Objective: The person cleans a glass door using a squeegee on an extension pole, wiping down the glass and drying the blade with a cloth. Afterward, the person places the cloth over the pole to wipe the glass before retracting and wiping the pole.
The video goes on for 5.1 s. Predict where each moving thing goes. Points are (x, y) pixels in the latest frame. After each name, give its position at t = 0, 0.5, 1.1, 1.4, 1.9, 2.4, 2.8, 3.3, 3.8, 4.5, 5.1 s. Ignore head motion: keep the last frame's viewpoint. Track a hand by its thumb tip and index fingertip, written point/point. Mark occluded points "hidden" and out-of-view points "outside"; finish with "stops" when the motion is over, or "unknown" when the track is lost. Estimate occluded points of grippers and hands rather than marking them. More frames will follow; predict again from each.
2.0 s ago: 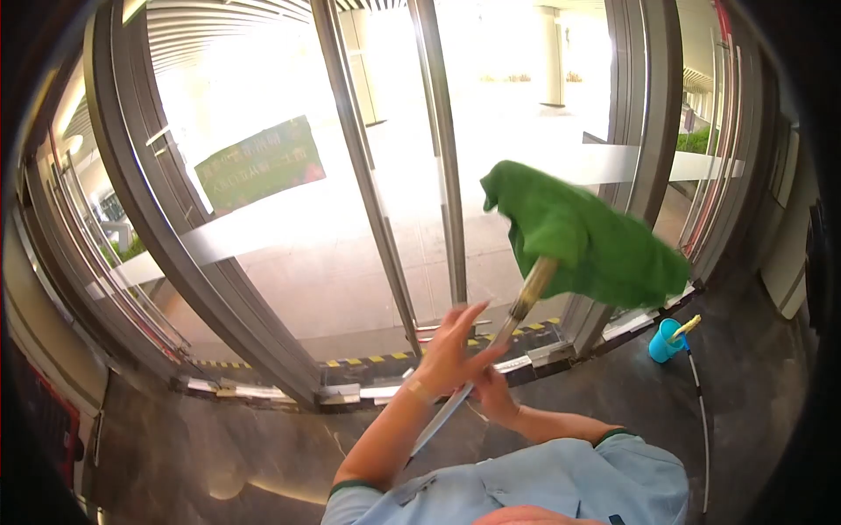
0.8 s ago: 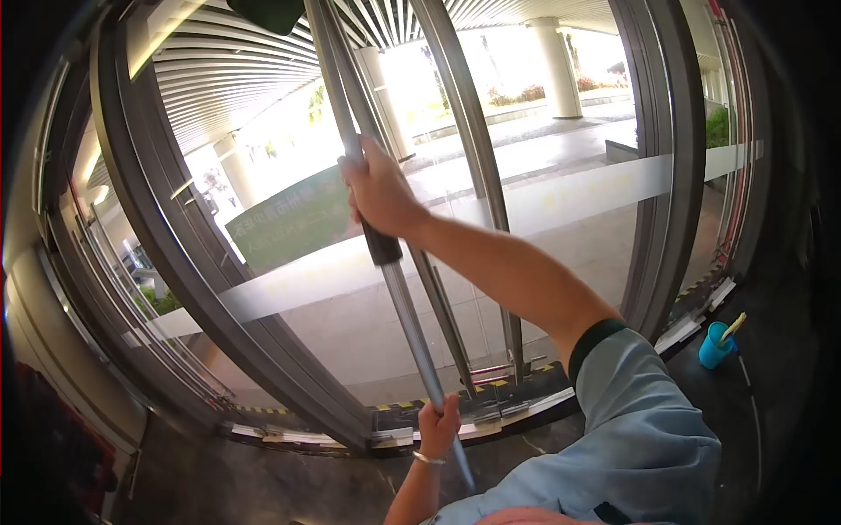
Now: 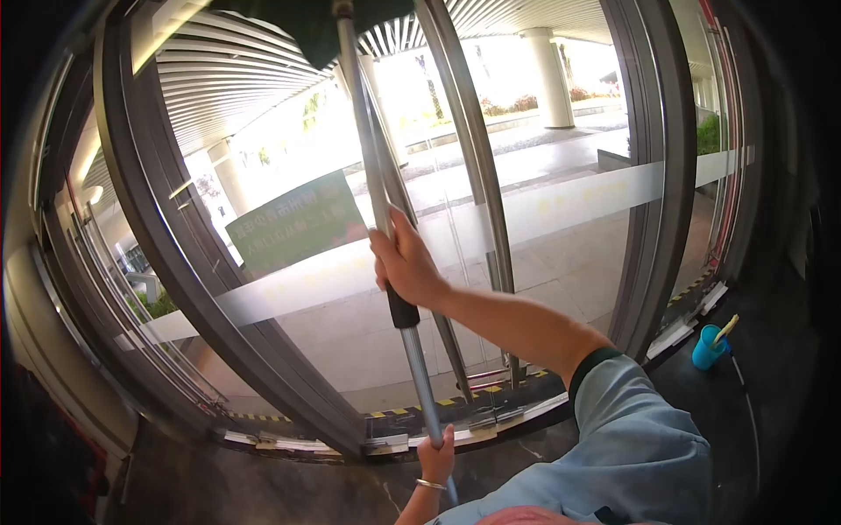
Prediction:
squeegee on silver extension pole: (402, 307) (393, 340) (346, 304) (405, 357) (413, 301) (402, 307) (314, 240) (335, 260) (381, 359) (377, 316) (329, 260)
green cloth: (315, 21) (390, 39) (419, 44) (397, 73) (343, 47) (410, 34) (396, 17) (397, 20) (404, 59) (382, 32) (410, 42)
left hand: (450, 428)/(445, 446) (403, 443)/(399, 457) (346, 422)/(343, 432) (419, 452)/(415, 462) (450, 416)/(446, 432) (408, 429)/(403, 439) (319, 394)/(316, 407) (340, 408)/(337, 421) (380, 466)/(376, 471) (389, 430)/(388, 439) (324, 389)/(319, 396)
right hand: (373, 233)/(372, 211) (378, 287)/(379, 261) (336, 248)/(350, 229) (386, 309)/(396, 280) (382, 237)/(396, 208) (382, 247)/(397, 220) (312, 172)/(327, 155) (328, 197)/(343, 178) (368, 309)/(371, 286) (356, 250)/(361, 244) (320, 205)/(324, 194)

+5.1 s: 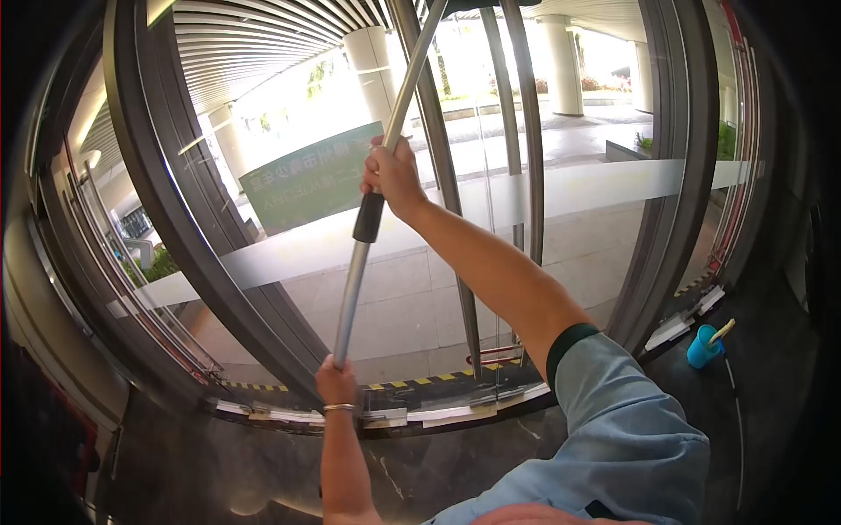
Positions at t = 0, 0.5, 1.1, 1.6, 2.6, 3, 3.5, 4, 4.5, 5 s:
squeegee on silver extension pole: (369, 215) (302, 317) (440, 421) (496, 439) (565, 431) (552, 468) (504, 514) (487, 490) (494, 468) (575, 411)
green cloth: (484, 4) (467, 41) (457, 209) (501, 224) (635, 250) (687, 297) (672, 366) (664, 353) (647, 416) (521, 451)
left hand: (346, 358)/(340, 366) (281, 419)/(279, 426) (438, 490)/(427, 486) (493, 496)/(485, 496) (539, 485)/(534, 484) (506, 512)/(499, 506) outside (411, 516)/(407, 510) (439, 510)/(438, 501) (544, 452)/(546, 437)
right hand: (373, 152)/(375, 142) (306, 269)/(305, 266) (424, 468)/(418, 461) (618, 513)/(613, 515) (637, 499)/(642, 497) (695, 293)/(713, 269) (705, 334)/(707, 332) (684, 333)/(682, 328) (656, 404)/(661, 406) (574, 420)/(571, 418)

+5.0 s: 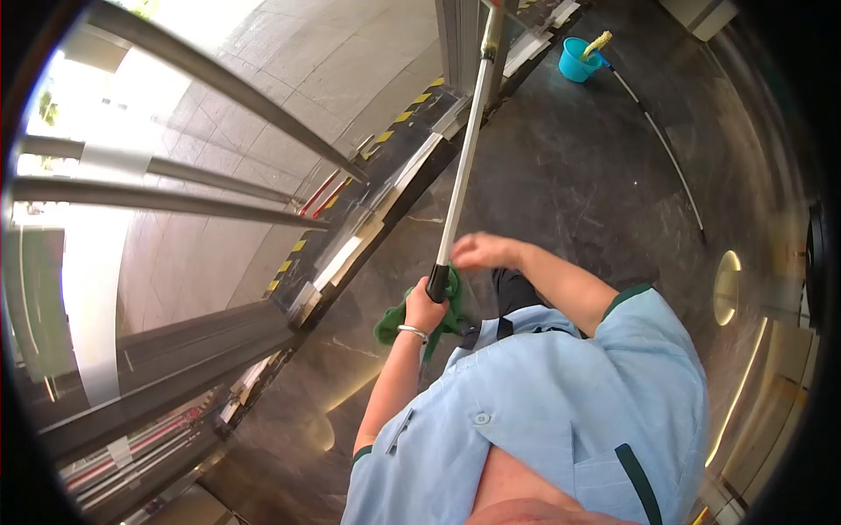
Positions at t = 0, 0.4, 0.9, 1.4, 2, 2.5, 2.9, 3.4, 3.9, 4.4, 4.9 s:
squeegee on silver extension pole: (451, 226) (447, 167) (441, 167) (438, 190) (406, 265) (399, 299) (414, 294) (417, 269) (423, 226) (426, 194) (418, 185)
green cloth: (418, 315) (428, 215) (427, 203) (429, 230) (419, 331) (425, 356) (389, 350) (392, 337) (401, 280) (409, 226) (405, 215)
left hand: (445, 299)/(435, 279) (432, 231)/(420, 221) (435, 206)/(419, 206) (437, 236)/(424, 237) (427, 331)/(415, 332) (427, 360)/(420, 367) (404, 361)/(393, 358) (400, 344)/(389, 339) (405, 284)/(395, 281) (415, 228)/(409, 218) (410, 214)/(402, 208)
right hand: (454, 253)/(450, 245) (475, 82)/(468, 95) (464, 82)/(458, 94) (448, 103)/(448, 117) (384, 208)/(390, 219) (367, 245)/(375, 254) (429, 335)/(435, 328) (509, 352)/(500, 353) (484, 213)/(489, 207) (450, 131)/(447, 138) (439, 128)/(437, 134)

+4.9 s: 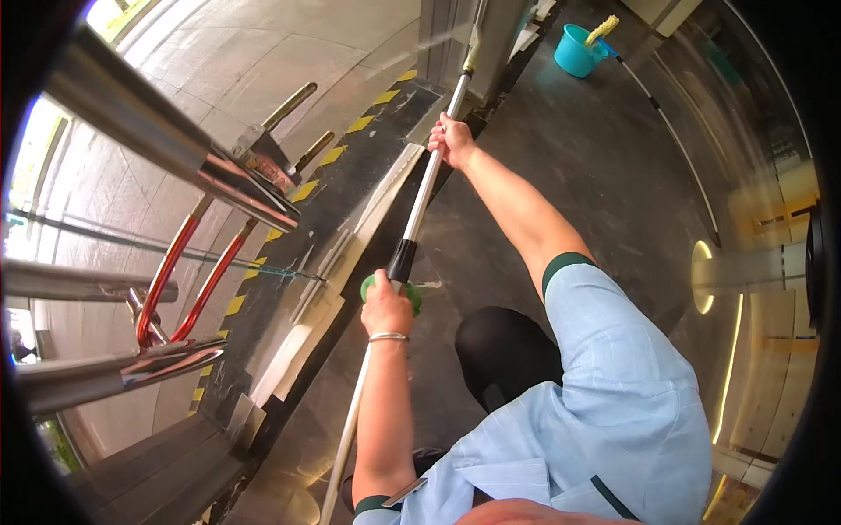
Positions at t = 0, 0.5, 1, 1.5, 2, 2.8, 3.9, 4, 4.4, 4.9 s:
squeegee on silver extension pole: (413, 226) (350, 328) (309, 438) (303, 451) (331, 410) (410, 261) (323, 471) (324, 475) (340, 419) (373, 311)
green cloth: (392, 293) (361, 401) (328, 490) outside (324, 476) (379, 318) outside outside (324, 487) (352, 356)
left hand: (403, 289)/(385, 277) (345, 400)/(333, 389) (320, 499)/(311, 492) outside (323, 476)/(313, 467) (396, 319)/(385, 312) outside outside (332, 493)/(320, 483) (357, 373)/(346, 361)
right hand: (443, 112)/(440, 124) (359, 232)/(361, 248) (292, 395)/(299, 405) (288, 464)/(294, 468) (342, 328)/(341, 338) (423, 167)/(429, 176) (306, 465)/(311, 468) (303, 456)/(306, 460) (345, 329)/(344, 339) (412, 168)/(410, 180)

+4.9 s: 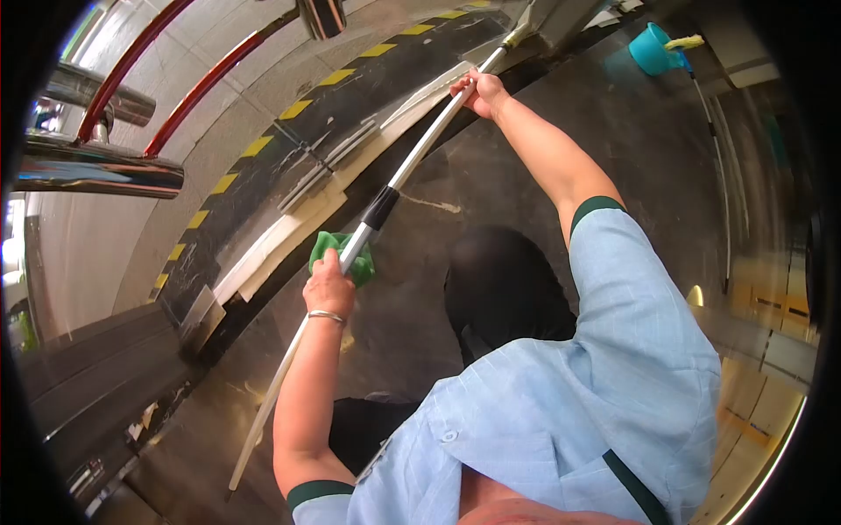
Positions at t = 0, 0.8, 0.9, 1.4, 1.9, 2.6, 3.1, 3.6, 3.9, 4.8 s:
squeegee on silver extension pole: (381, 207) (282, 368) (278, 371) (264, 407) (259, 407) (253, 402) (243, 399) (223, 405) (211, 411) (199, 451)
green cloth: (340, 256) (277, 454) (277, 453) (262, 434) (264, 450) (253, 439) (243, 432) (217, 438) (208, 431) (225, 484)
left hand: (341, 279)/(331, 261) (269, 462)/(258, 452) (269, 462)/(258, 452) (273, 463)/(262, 449) (275, 470)/(260, 458) (269, 459)/(252, 450) (256, 452)/(243, 449) (229, 445)/(223, 446) (215, 442)/(211, 444) (230, 499)/(222, 497)
right hand: (471, 71)/(466, 81) (284, 279)/(286, 292) (287, 255)/(287, 271) (267, 255)/(268, 274) (238, 289)/(244, 306) (233, 280)/(236, 295) (226, 274)/(231, 292) (210, 272)/(215, 288) (202, 274)/(207, 287) (150, 386)/(162, 401)

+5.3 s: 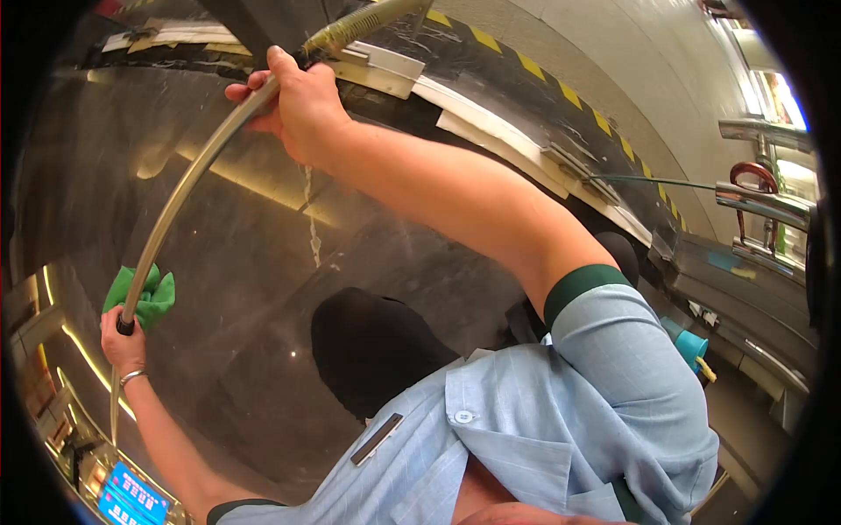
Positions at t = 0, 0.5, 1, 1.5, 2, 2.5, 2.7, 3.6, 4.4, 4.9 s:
squeegee on silver extension pole: (177, 194) (154, 273) (230, 253) (409, 194) (392, 182) (289, 218) (270, 223) (304, 247) (325, 208) (230, 20)
green cloth: (142, 293) (175, 332) (182, 327) (327, 158) (300, 170) (210, 251) (212, 248) (223, 274) (193, 268) (103, 159)
left hand: (129, 316)/(121, 307) (160, 345)/(151, 343) (175, 344)/(165, 333) (307, 191)/(301, 180) (285, 199)/(281, 187) (217, 268)/(210, 259) (210, 274)/(202, 264) (235, 294)/(228, 285) (174, 283)/(170, 270) (61, 211)/(51, 183)
right hand: (279, 47)/(269, 72) (196, 59)/(192, 84) (320, 128)/(312, 145) (560, 176)/(555, 189) (535, 149)/(531, 161) (420, 117)/(417, 132) (399, 112)/(397, 127) (428, 148)/(427, 164) (522, 130)/(483, 141) (771, 108)/(757, 109)

